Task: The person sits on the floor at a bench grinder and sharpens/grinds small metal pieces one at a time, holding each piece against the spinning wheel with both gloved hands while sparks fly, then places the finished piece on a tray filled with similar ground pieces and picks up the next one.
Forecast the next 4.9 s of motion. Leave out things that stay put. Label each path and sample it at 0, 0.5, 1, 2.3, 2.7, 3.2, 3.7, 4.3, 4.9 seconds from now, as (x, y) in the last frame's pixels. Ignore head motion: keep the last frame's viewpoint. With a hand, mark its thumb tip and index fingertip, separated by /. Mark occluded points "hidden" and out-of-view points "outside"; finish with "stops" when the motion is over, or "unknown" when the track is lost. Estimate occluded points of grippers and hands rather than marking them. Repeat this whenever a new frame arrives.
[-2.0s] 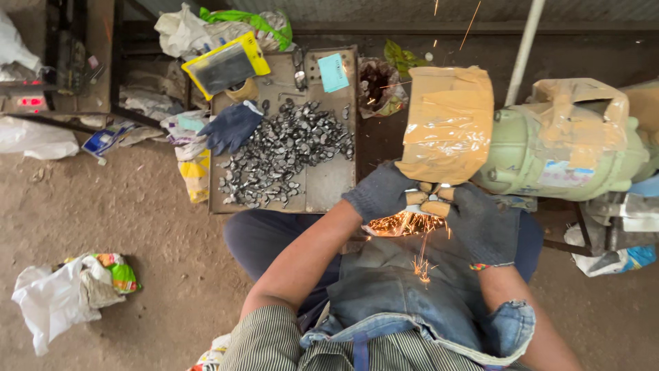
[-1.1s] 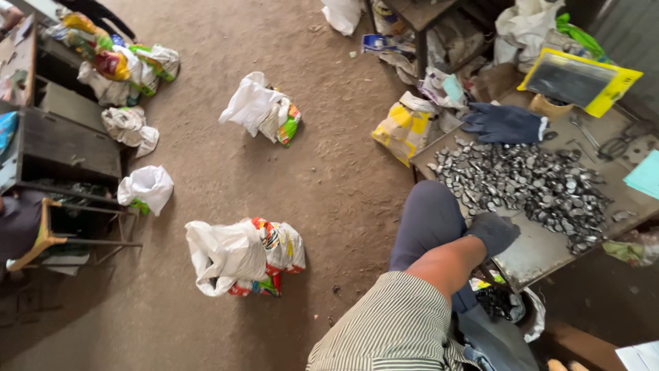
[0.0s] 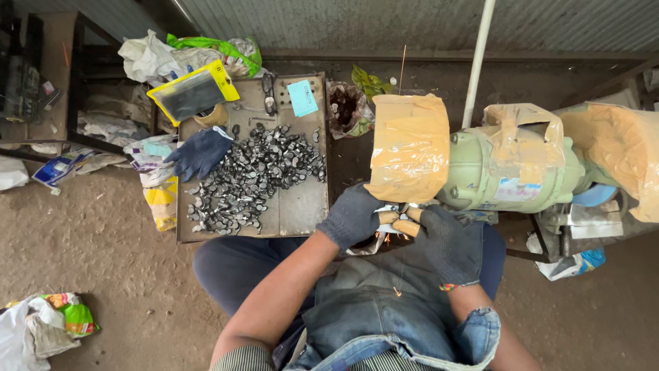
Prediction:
small metal piece: hidden hidden hidden (403, 223) (401, 213) (381, 248) hidden hidden hidden
small metal piece: hidden hidden hidden hidden hidden hidden hidden (403, 214) (394, 241)
left hand: (393, 220)/(394, 203) (383, 234)/(387, 223) (256, 202)/(243, 187) (390, 227)/(386, 205) (387, 216)/(392, 205) (348, 237)/(355, 223) (326, 225)/(325, 204) (386, 216)/(389, 204) (370, 243)/(374, 226)
right hand: (401, 224)/(410, 212) (406, 238)/(411, 226) (383, 261)/(386, 248) (407, 239)/(413, 226) (407, 226)/(410, 210) (388, 261)/(393, 247) (384, 269)/(386, 252) (402, 228)/(411, 216) (395, 252)/(397, 241)

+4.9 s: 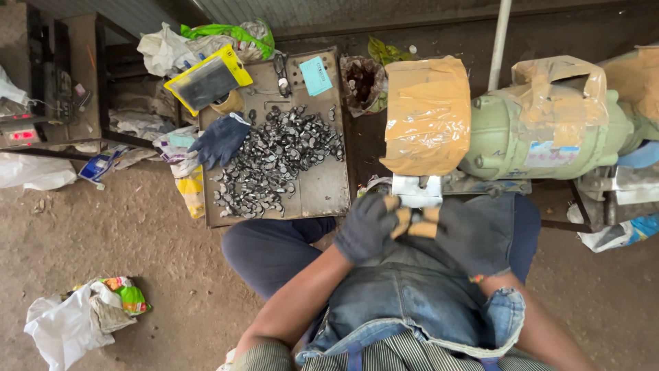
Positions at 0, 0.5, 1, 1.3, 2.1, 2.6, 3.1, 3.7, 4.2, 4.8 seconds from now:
small metal piece: hidden hidden hidden (390, 231) (419, 186) hidden hidden hidden hidden hidden
handful of small metal pieces: hidden hidden hidden hidden hidden hidden (320, 169) (332, 204) (396, 240) hidden
left hand: (392, 220)/(394, 203) (310, 191)/(309, 175) (330, 209)/(329, 188) (377, 229)/(374, 195) (399, 195)/(407, 182) (345, 161)/(330, 140) (330, 177)/(337, 162) (324, 195)/(329, 186) (385, 222)/(395, 219) (408, 202)/(398, 188)
right hand: (417, 228)/(420, 216) (405, 238)/(408, 228) (410, 239)/(413, 229) (408, 252)/(406, 221) (425, 203)/(422, 186) (410, 240)/(410, 226) (415, 245)/(422, 233) (388, 240)/(391, 215) (415, 230)/(416, 209) (426, 215)/(436, 197)

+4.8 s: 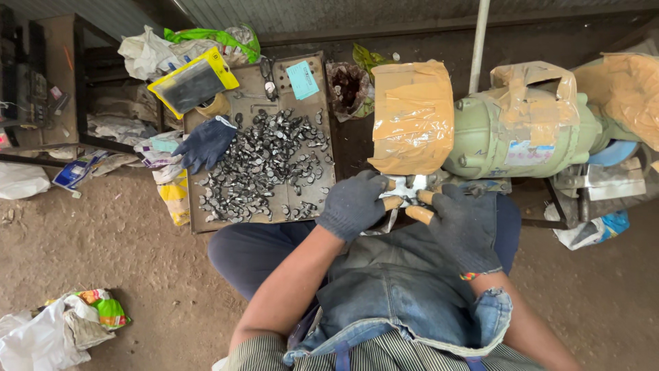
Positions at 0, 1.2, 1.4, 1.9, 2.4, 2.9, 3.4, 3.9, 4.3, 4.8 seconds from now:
handful of small metal pieces: hidden (368, 244) (370, 242) (395, 250) (384, 246) (375, 243) (365, 239) (390, 257) (396, 249) hidden
small metal piece: (409, 198) (393, 219) hidden hidden hidden hidden hidden hidden hidden hidden
small metal piece: hidden hidden hidden hidden (410, 193) (407, 189) (389, 223) hidden hidden hidden
left hand: (395, 202)/(386, 188) (380, 218)/(383, 212) (358, 216)/(375, 213) (387, 236)/(397, 221) (400, 203)/(389, 190) (398, 193)/(392, 185) (364, 204)/(376, 209) (382, 226)/(397, 230) (389, 222)/(409, 230) (401, 209)/(392, 198)
right hand: (414, 214)/(422, 196) (402, 237)/(402, 222) (390, 246)/(387, 217) (404, 234)/(393, 223) (412, 213)/(417, 197) (417, 195)/(414, 181) (399, 243)/(399, 228) (394, 240)/(389, 221) (401, 256)/(397, 234) (412, 220)/(414, 201)

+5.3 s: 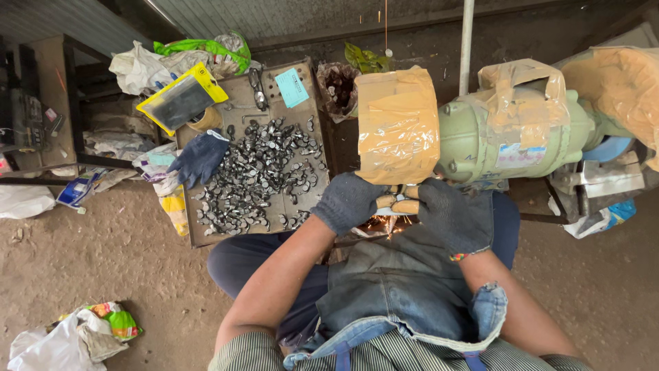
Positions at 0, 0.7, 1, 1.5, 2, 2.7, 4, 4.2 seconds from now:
handful of small metal pieces: hidden (367, 232) (392, 225) hidden hidden hidden hidden hidden
small metal piece: hidden hidden (405, 227) (402, 195) (402, 210) hidden hidden hidden
left hand: (385, 198)/(389, 187) (363, 237)/(370, 213) (388, 229)/(392, 205) (395, 199)/(395, 181) (382, 220)/(386, 208) (354, 233)/(352, 214) (370, 235)/(374, 221) (338, 217)/(344, 195)
right hand: (407, 205)/(402, 190) (382, 241)/(374, 234) (400, 235)/(398, 223) (403, 207)/(409, 195) (402, 224)/(408, 208) (391, 262)/(390, 235) (398, 247)/(402, 233) (392, 249)/(396, 237)

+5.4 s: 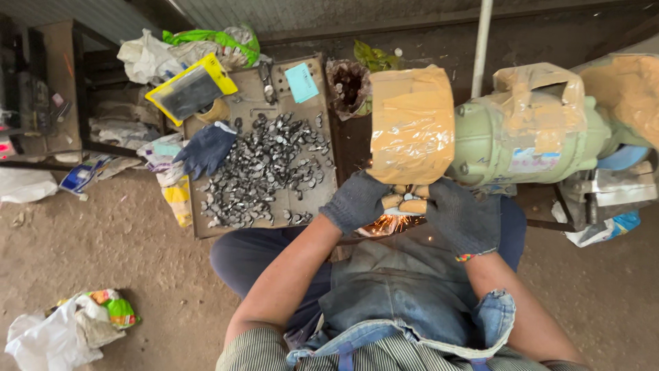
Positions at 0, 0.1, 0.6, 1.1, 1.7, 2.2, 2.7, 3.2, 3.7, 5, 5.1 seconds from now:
small metal piece: hidden hidden hidden (393, 230) (407, 194) (391, 234) hidden hidden hidden hidden hidden
small metal piece: hidden hidden hidden hidden hidden hidden hidden (384, 223) (412, 195) hidden hidden
small metal piece: hidden hidden hidden hidden hidden hidden hidden hidden hidden (403, 235) (408, 208)
left hand: (394, 200)/(395, 187) (389, 205)/(393, 191) (312, 197)/(293, 189) (373, 221)/(369, 199) (398, 198)/(399, 184) (363, 226)/(367, 210) (323, 226)/(308, 205) (360, 214)/(360, 201) (401, 199)/(403, 186) (383, 226)/(380, 201) (389, 212)/(380, 191)
right hand: (418, 201)/(419, 190) (413, 204)/(415, 191) (395, 246)/(401, 234) (393, 250)/(396, 225) (412, 210)/(414, 193) (395, 245)/(398, 231) (386, 252)/(393, 238) (392, 247)/(394, 219) (411, 209)/(422, 196) (402, 249)/(402, 228) (409, 227)/(414, 212)

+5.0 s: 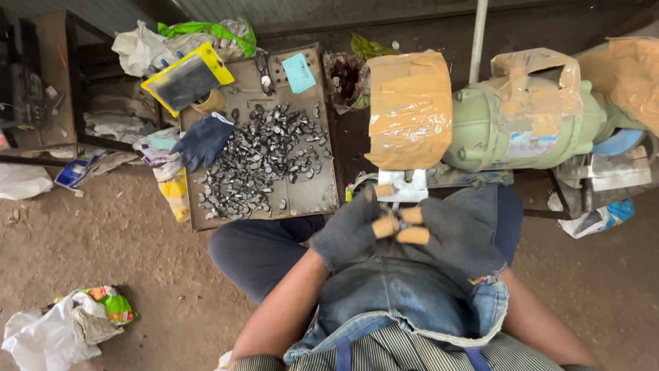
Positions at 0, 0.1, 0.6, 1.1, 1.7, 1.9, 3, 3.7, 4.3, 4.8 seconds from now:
small metal piece: (402, 222) (406, 195) (406, 182) hidden hidden hidden hidden hidden hidden hidden
small metal piece: hidden hidden hidden hidden hidden hidden hidden (407, 194) (410, 183) (400, 218)
left hand: (381, 214)/(379, 189) (387, 199)/(378, 179) (392, 186)/(393, 176) (326, 207)/(320, 197) (391, 217)/(404, 199) (396, 188)/(392, 173) (319, 188)/(320, 168) (390, 209)/(388, 190) (394, 187)/(395, 174) (382, 218)/(386, 206)
right hand: (400, 234)/(400, 213) (407, 213)/(412, 198) (413, 190)/(412, 173) (400, 233)/(400, 222) (405, 220)/(406, 201) (408, 203)/(421, 192) (393, 235)/(402, 226) (405, 212)/(415, 198) (419, 190)/(421, 180) (400, 227)/(405, 210)

